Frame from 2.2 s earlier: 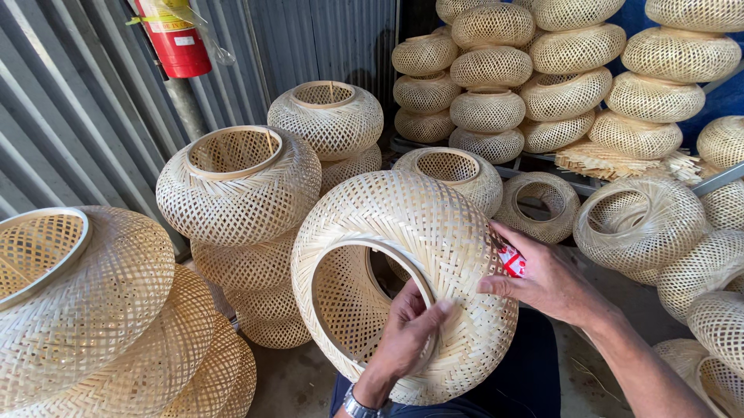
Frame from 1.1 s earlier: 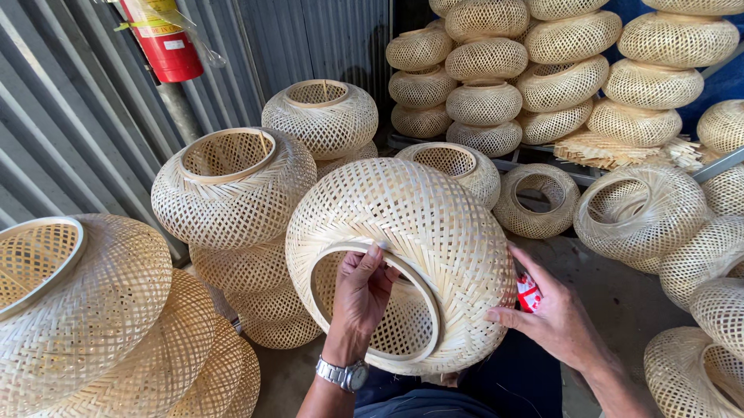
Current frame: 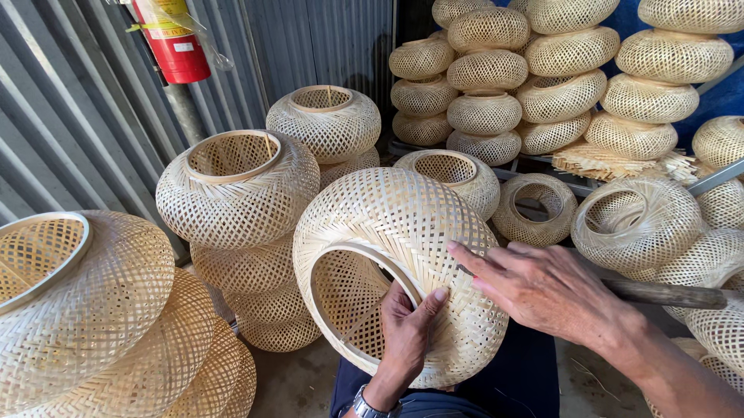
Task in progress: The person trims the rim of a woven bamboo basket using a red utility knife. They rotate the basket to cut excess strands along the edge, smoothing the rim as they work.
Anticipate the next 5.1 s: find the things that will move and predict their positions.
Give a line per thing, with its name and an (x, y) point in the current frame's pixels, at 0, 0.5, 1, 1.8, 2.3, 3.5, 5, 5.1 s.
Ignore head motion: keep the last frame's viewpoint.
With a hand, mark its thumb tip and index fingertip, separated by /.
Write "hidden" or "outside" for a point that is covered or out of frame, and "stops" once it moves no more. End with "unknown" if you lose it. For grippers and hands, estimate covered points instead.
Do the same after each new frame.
woven bamboo basket: (401, 276) (402, 277) (403, 276) (401, 277) (402, 279) (387, 270) (396, 277) (397, 276)
wooden-handled knife: (604, 288) (608, 288) (598, 296) (610, 287) (581, 279) (465, 286) (536, 263) (536, 262)
small red and white glue bottle: hidden hidden hidden (476, 277) (479, 268) (476, 296) (465, 280) (465, 281)
left hand: (442, 291)/(434, 273) (444, 294)/(438, 273) (442, 293)/(435, 275) (442, 294)/(434, 276) (437, 294)/(430, 273) (428, 280)/(417, 259) (416, 285)/(416, 265) (417, 285)/(418, 266)
right hand: (484, 292)/(451, 239) (482, 291)/(446, 237) (475, 293)/(442, 255) (482, 287)/(444, 229) (488, 283)/(437, 254) (464, 309)/(465, 277) (462, 316)/(438, 268) (461, 318)/(439, 270)

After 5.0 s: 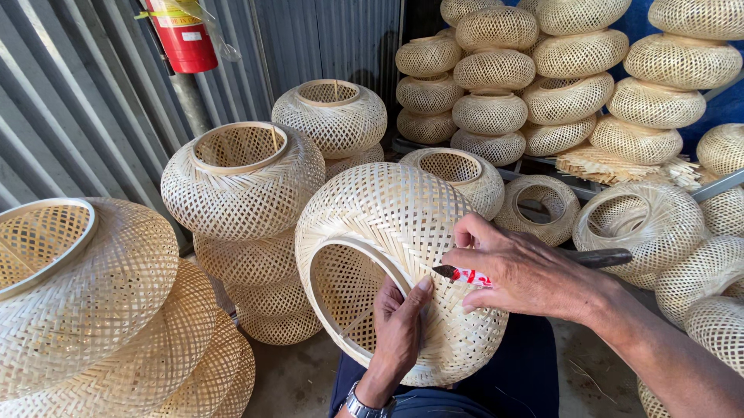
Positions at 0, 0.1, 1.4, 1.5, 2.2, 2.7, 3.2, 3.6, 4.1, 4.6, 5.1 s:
wooden-handled knife: (546, 262) (546, 262) (547, 263) (548, 262) (551, 265) (454, 266) (565, 280) (559, 278) (479, 249) (615, 295) (606, 284)
small red and white glue bottle: (473, 278) (473, 279) (468, 284) (468, 284) (471, 286) (480, 273) (458, 299) (451, 294) (501, 267) (496, 279) (473, 288)
left hand: (423, 282)/(423, 261) (423, 281)/(424, 263) (441, 290)/(429, 266) (441, 290)/(429, 267) (444, 290)/(433, 266) (422, 278)/(417, 254) (414, 272)/(422, 254) (416, 270)/(426, 255) (419, 281)/(411, 254) (429, 284)/(414, 260) (439, 287)/(425, 261)
right hand: (469, 314)/(446, 265) (468, 315)/(447, 267) (469, 311)/(451, 272) (468, 311)/(452, 272) (471, 312)/(454, 271) (471, 306)/(453, 255) (478, 324)/(445, 283) (475, 324)/(448, 286) (474, 288)/(470, 233) (493, 292)/(496, 256) (481, 298)/(479, 276)

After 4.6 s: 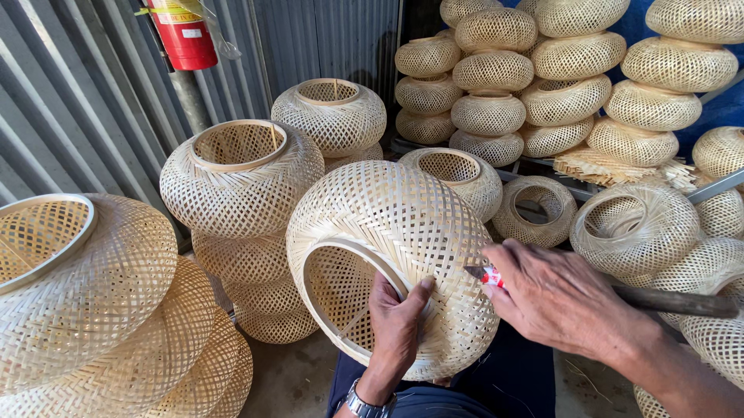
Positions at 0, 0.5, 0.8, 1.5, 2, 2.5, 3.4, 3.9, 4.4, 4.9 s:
woven bamboo basket: (394, 269) (397, 270) (397, 270) (394, 270) (405, 276) (413, 278) (416, 277) (412, 275) (401, 268) (393, 268)
wooden-handled knife: (610, 293) (602, 282) (603, 282) (615, 302) (546, 233) (535, 220) (530, 228) (496, 267) hidden hidden
small red and white glue bottle: (493, 278) (470, 286) (469, 285) (475, 290) (466, 281) (465, 283) (462, 285) (523, 289) (482, 364) (476, 362)
left hand: (427, 283)/(412, 258) (436, 285)/(422, 260) (436, 285)/(423, 262) (433, 283)/(414, 267) (441, 291)/(422, 267) (445, 293)/(430, 265) (443, 295)/(434, 291) (431, 283)/(421, 258) (426, 286)/(413, 264) (416, 285)/(402, 264)
right hand: (490, 291)/(493, 254) (478, 296)/(476, 274) (477, 298)/(475, 274) (475, 306)/(475, 272) (478, 278)/(464, 263) (470, 274)/(463, 248) (470, 270)/(468, 255) (487, 318)/(478, 261) (462, 384)/(442, 296) (452, 374)/(437, 293)

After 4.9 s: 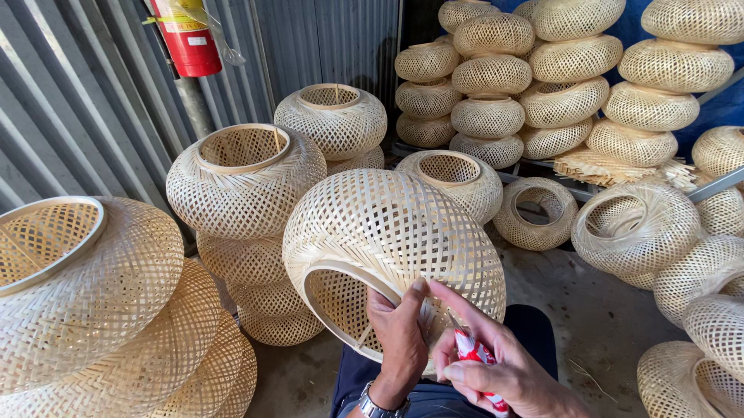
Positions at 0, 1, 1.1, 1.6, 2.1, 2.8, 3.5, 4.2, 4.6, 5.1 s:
woven bamboo basket: (395, 269) (393, 273) (392, 275) (391, 275) (387, 275) (386, 276) (385, 277) (388, 281) (382, 260) (374, 247)
wooden-handled knife: hidden hidden hidden (432, 339) (430, 342) hidden hidden hidden (546, 362) (536, 334)
small red and white glue bottle: (478, 360) (469, 368) (465, 369) (461, 370) (455, 371) (468, 368) (465, 367) (492, 365) (524, 289) (498, 255)
left hand: (418, 285)/(404, 265) (422, 290)/(408, 272) (423, 290)/(406, 272) (418, 292)/(399, 276) (417, 292)/(398, 277) (413, 292)/(394, 278) (411, 297)/(390, 274) (415, 299)/(388, 269) (434, 292)/(401, 258) (442, 310)/(413, 271)
right hand: (454, 370)/(438, 293) (446, 385)/(443, 293) (444, 387)/(440, 292) (436, 388)/(434, 297) (431, 389)/(428, 290) (447, 387)/(430, 294) (445, 386)/(427, 293) (472, 381)/(446, 308) (491, 298)/(494, 252) (464, 272)/(484, 217)

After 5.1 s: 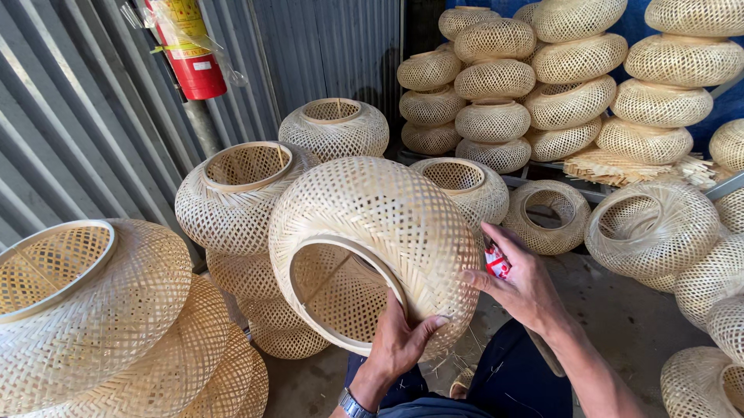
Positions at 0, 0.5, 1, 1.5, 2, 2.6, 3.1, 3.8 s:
woven bamboo basket: (374, 258) (386, 266) (378, 269) (379, 270) (383, 273) (383, 271) (388, 271) (389, 272)
wooden-handled knife: (539, 343) (539, 326) (539, 308) (539, 291) (536, 292) (488, 260) (492, 269) (497, 282)
small red and white glue bottle: (498, 262) (495, 282) (490, 297) (463, 290) (458, 295) (501, 276) (490, 279) (509, 293)
left hand: (444, 320)/(414, 281) (435, 323)/(414, 293) (404, 271)/(406, 259) (405, 268)/(406, 252) (403, 268)/(408, 253) (418, 279)/(408, 264) (416, 294)/(420, 286) (401, 274)/(396, 252)
right hand: (464, 280)/(484, 224) (459, 298)/(487, 233) (463, 292)/(469, 262) (453, 292)/(452, 262) (455, 299)/(452, 269) (469, 280)/(484, 238) (453, 299)/(480, 235) (499, 298)/(502, 267)

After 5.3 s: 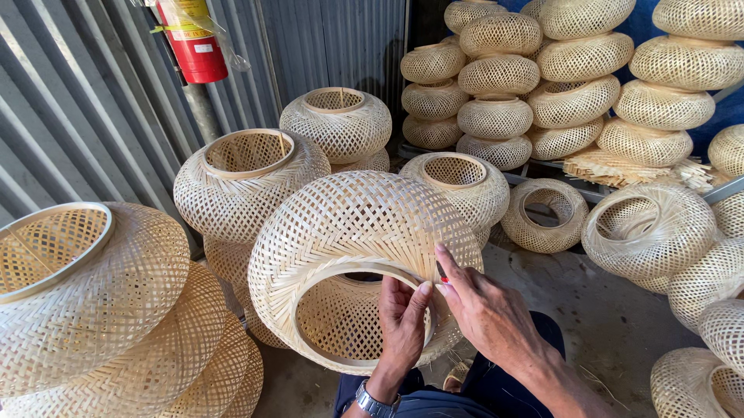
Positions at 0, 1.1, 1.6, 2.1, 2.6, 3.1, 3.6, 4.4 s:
woven bamboo basket: (366, 272) (362, 271) (364, 272) (364, 272) (365, 270) (371, 270) (371, 271) (386, 276)
wooden-handled knife: (443, 273) hidden (434, 267) (554, 345) (584, 268) (559, 329) (570, 337) (484, 245)
small red and white glue bottle: (445, 281) hidden (438, 276) (453, 274) (450, 279) (447, 285) (468, 276) (498, 264)
left hand: (427, 285)/(419, 272) (415, 277)/(407, 264) (419, 282)/(411, 266) (420, 283)/(411, 265) (404, 280)/(394, 258) (412, 276)/(398, 252) (413, 277)/(399, 252) (379, 249)/(379, 239)
right hand: (443, 294)/(443, 245) (472, 272)/(467, 231) (438, 288)/(438, 235) (458, 294)/(435, 259) (513, 248)/(515, 208) (449, 297)/(431, 237) (453, 298)/(427, 259) (472, 272)/(484, 230)

